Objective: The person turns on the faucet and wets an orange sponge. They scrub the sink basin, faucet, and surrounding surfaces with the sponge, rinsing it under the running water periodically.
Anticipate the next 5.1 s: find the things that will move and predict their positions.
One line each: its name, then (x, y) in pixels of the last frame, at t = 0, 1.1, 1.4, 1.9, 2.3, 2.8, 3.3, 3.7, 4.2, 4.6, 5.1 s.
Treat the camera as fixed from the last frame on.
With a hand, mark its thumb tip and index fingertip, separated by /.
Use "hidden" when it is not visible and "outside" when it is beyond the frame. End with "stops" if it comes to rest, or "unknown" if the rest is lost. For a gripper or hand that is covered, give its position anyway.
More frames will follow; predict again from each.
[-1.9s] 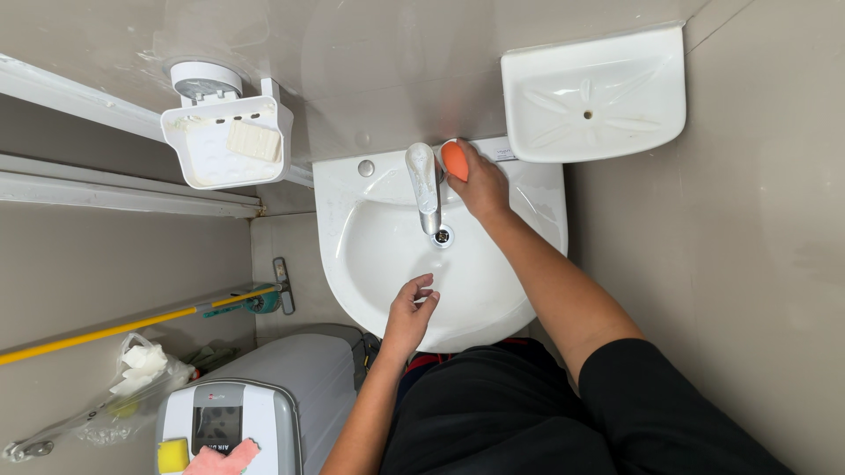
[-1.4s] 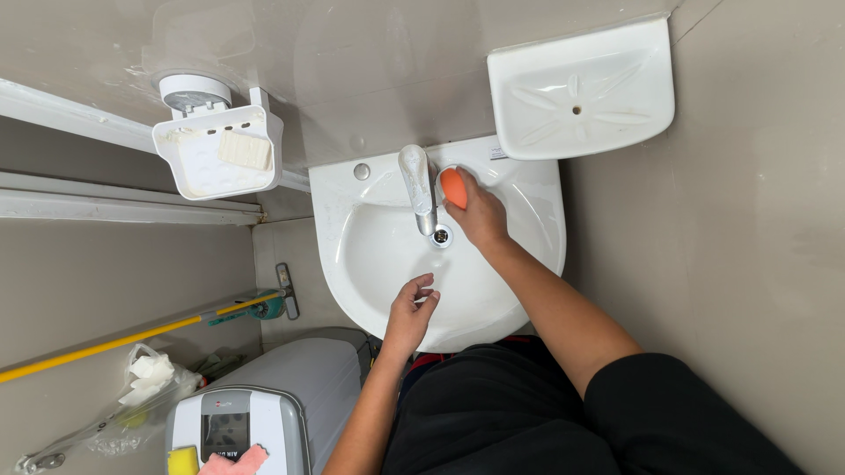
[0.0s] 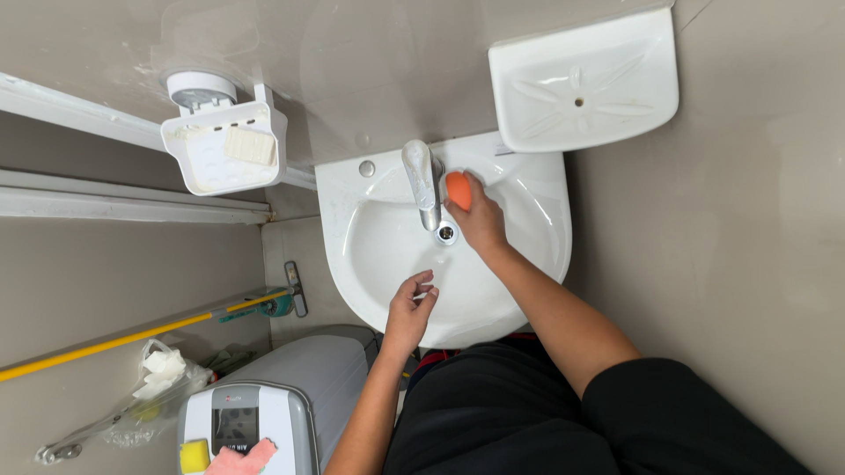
orange-handled scrub sponge: (458, 190) (456, 173) (456, 161) (457, 176) (446, 202) (454, 172) (443, 204) (462, 159) (454, 180) (452, 200) (470, 220)
left hand: (435, 292)/(431, 275) (438, 298)/(434, 280) (436, 298)/(432, 280) (444, 300)/(439, 283) (442, 300)/(439, 282) (437, 301)/(433, 284) (441, 301)/(437, 284) (434, 305)/(430, 288) (438, 302)/(434, 285) (435, 304)/(430, 287) (422, 304)/(420, 286)
right hand: (446, 204)/(468, 173) (448, 189)/(461, 154) (452, 178)/(460, 141) (449, 193)/(463, 160) (443, 221)/(445, 184) (445, 183)/(465, 152) (437, 224)/(443, 186) (452, 176)/(471, 143) (444, 196)/(465, 163) (446, 220)/(453, 182) (459, 231)/(480, 211)

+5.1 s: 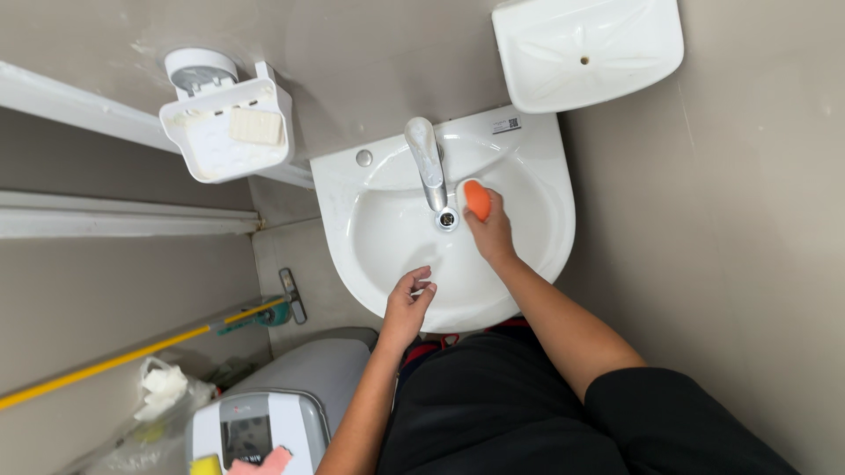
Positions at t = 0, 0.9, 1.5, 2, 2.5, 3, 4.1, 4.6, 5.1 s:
orange-handled scrub sponge: (474, 199) (482, 187) (475, 190) (426, 206) (453, 199) (429, 204) (440, 202) (472, 185) (457, 193)
left hand: (434, 286)/(430, 269) (438, 285)/(436, 267) (425, 272)/(424, 255) (378, 264)/(385, 248) (387, 249)/(396, 232) (376, 241)/(390, 229) (385, 235)/(397, 224) (383, 229)/(395, 218) (392, 234)/(403, 223)
right hand: (465, 211)/(483, 190) (477, 190)/(490, 186) (485, 187)/(482, 192) (443, 199)/(437, 203) (459, 199)/(462, 197) (432, 202)/(438, 202) (439, 199)/(457, 202) (473, 183)/(488, 186) (460, 189)/(468, 191)

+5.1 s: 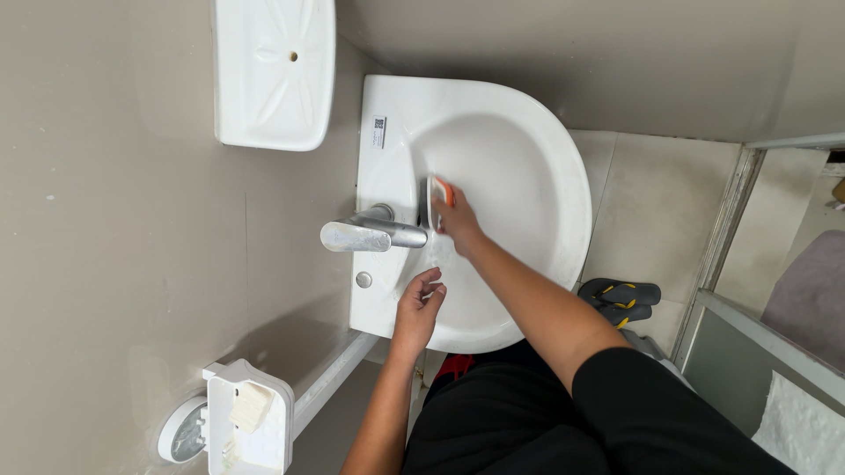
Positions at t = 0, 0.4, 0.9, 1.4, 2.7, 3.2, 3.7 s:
orange-handled scrub sponge: (436, 201) (432, 172) (438, 206) (431, 174) (433, 173) (436, 180) (425, 164)
right hand: (431, 197)/(439, 187) (421, 173)/(438, 154) (430, 202)/(445, 194) (421, 171)/(435, 161) (424, 169)/(437, 160) (427, 179)/(445, 166) (418, 166)/(435, 149)

